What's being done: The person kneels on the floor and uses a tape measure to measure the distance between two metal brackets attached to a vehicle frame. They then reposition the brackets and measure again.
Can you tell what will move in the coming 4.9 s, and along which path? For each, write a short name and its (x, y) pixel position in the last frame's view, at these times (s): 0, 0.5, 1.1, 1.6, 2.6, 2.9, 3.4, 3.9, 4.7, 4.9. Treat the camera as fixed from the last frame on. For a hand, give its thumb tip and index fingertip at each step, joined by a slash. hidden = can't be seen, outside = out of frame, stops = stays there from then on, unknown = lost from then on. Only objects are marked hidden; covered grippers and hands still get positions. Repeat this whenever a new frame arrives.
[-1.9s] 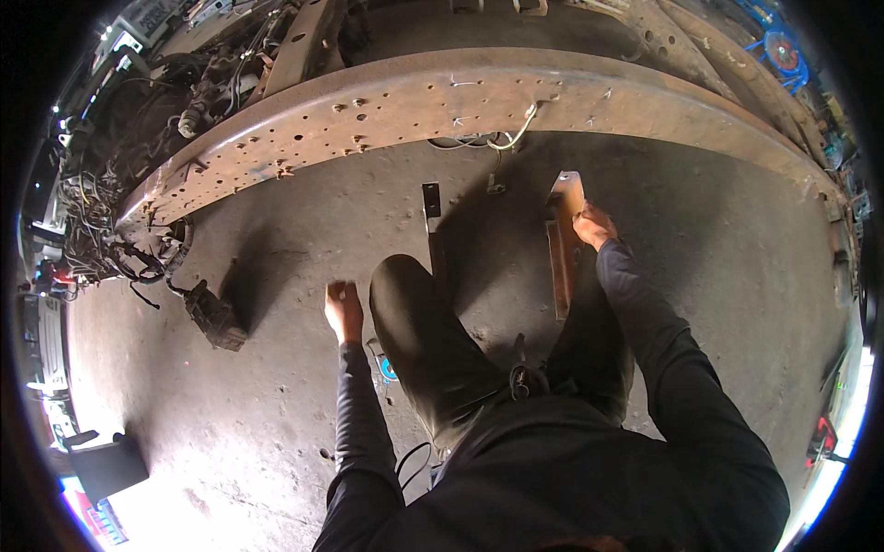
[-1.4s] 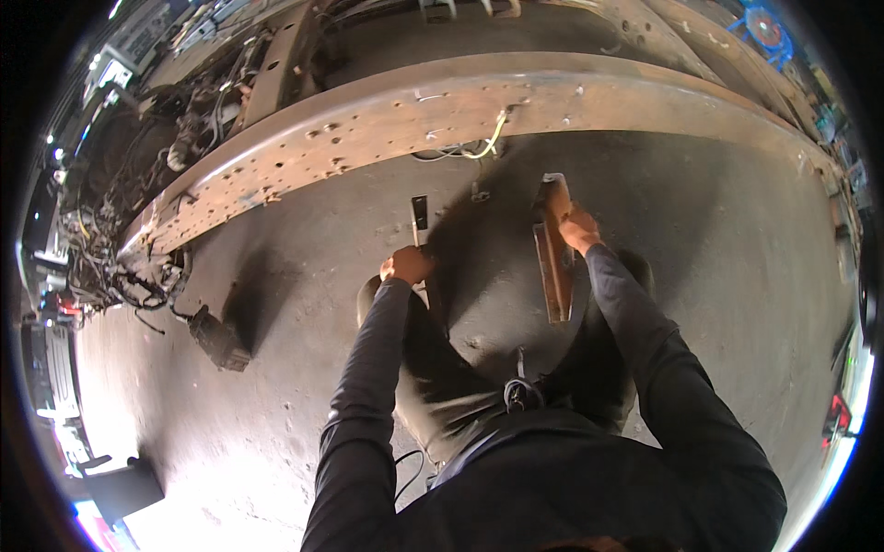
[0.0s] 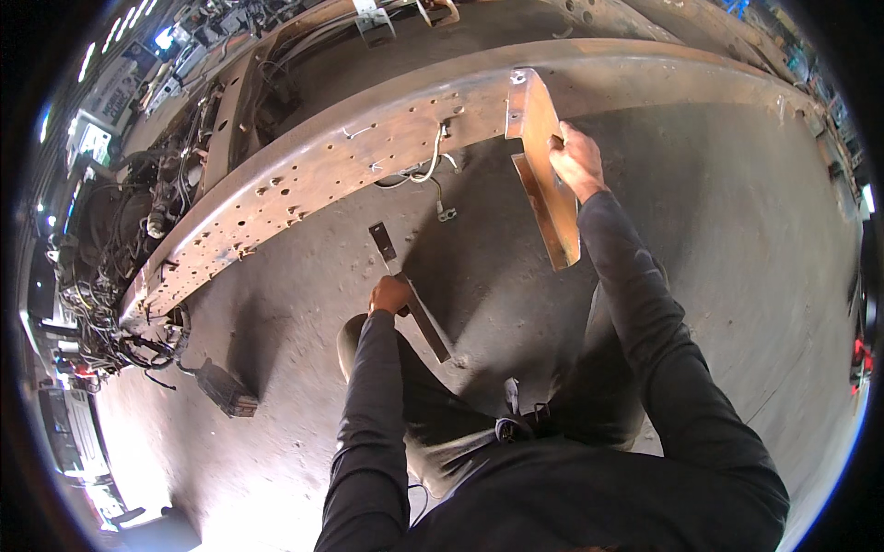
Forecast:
rusty angled metal bracket: (406, 291) (403, 293) (398, 293) (397, 292) (402, 291) (402, 288) (385, 245) (379, 225) stops
left hand: (408, 287)/(397, 291) (402, 286)/(393, 295) (399, 288)/(393, 295) (398, 286)/(390, 295) (401, 285)/(390, 289) (398, 279)/(389, 279) (374, 235)/(363, 225) (369, 209)/(358, 200) stops

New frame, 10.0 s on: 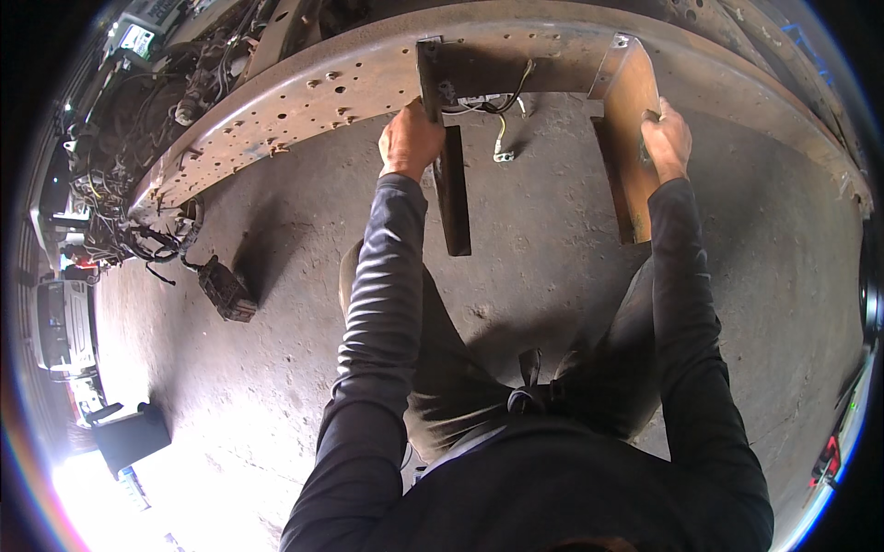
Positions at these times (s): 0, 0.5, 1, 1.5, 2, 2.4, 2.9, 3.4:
rusty angled metal bracket: (630, 137) (628, 136) (624, 138) (597, 164) (582, 187) (592, 190) (605, 206) (601, 204)
rusty angled metal bracket: (442, 145) (443, 144) (446, 147) (458, 180) (452, 192) (437, 201) (441, 217) (423, 207)
left hand: (433, 122)/(425, 113) (437, 117)/(427, 111) (438, 126)/(430, 116) (453, 160)/(444, 155) (454, 188)/(442, 191) (419, 187)/(407, 188) (411, 217)/(414, 213) (347, 255)/(331, 237)
right hand: (649, 112)/(661, 97) (649, 112)/(659, 96) (643, 114)/(657, 100) (606, 144)/(613, 128) (591, 171)/(597, 170) (605, 173)/(611, 171) (625, 192)/(623, 195) (604, 183)/(602, 173)

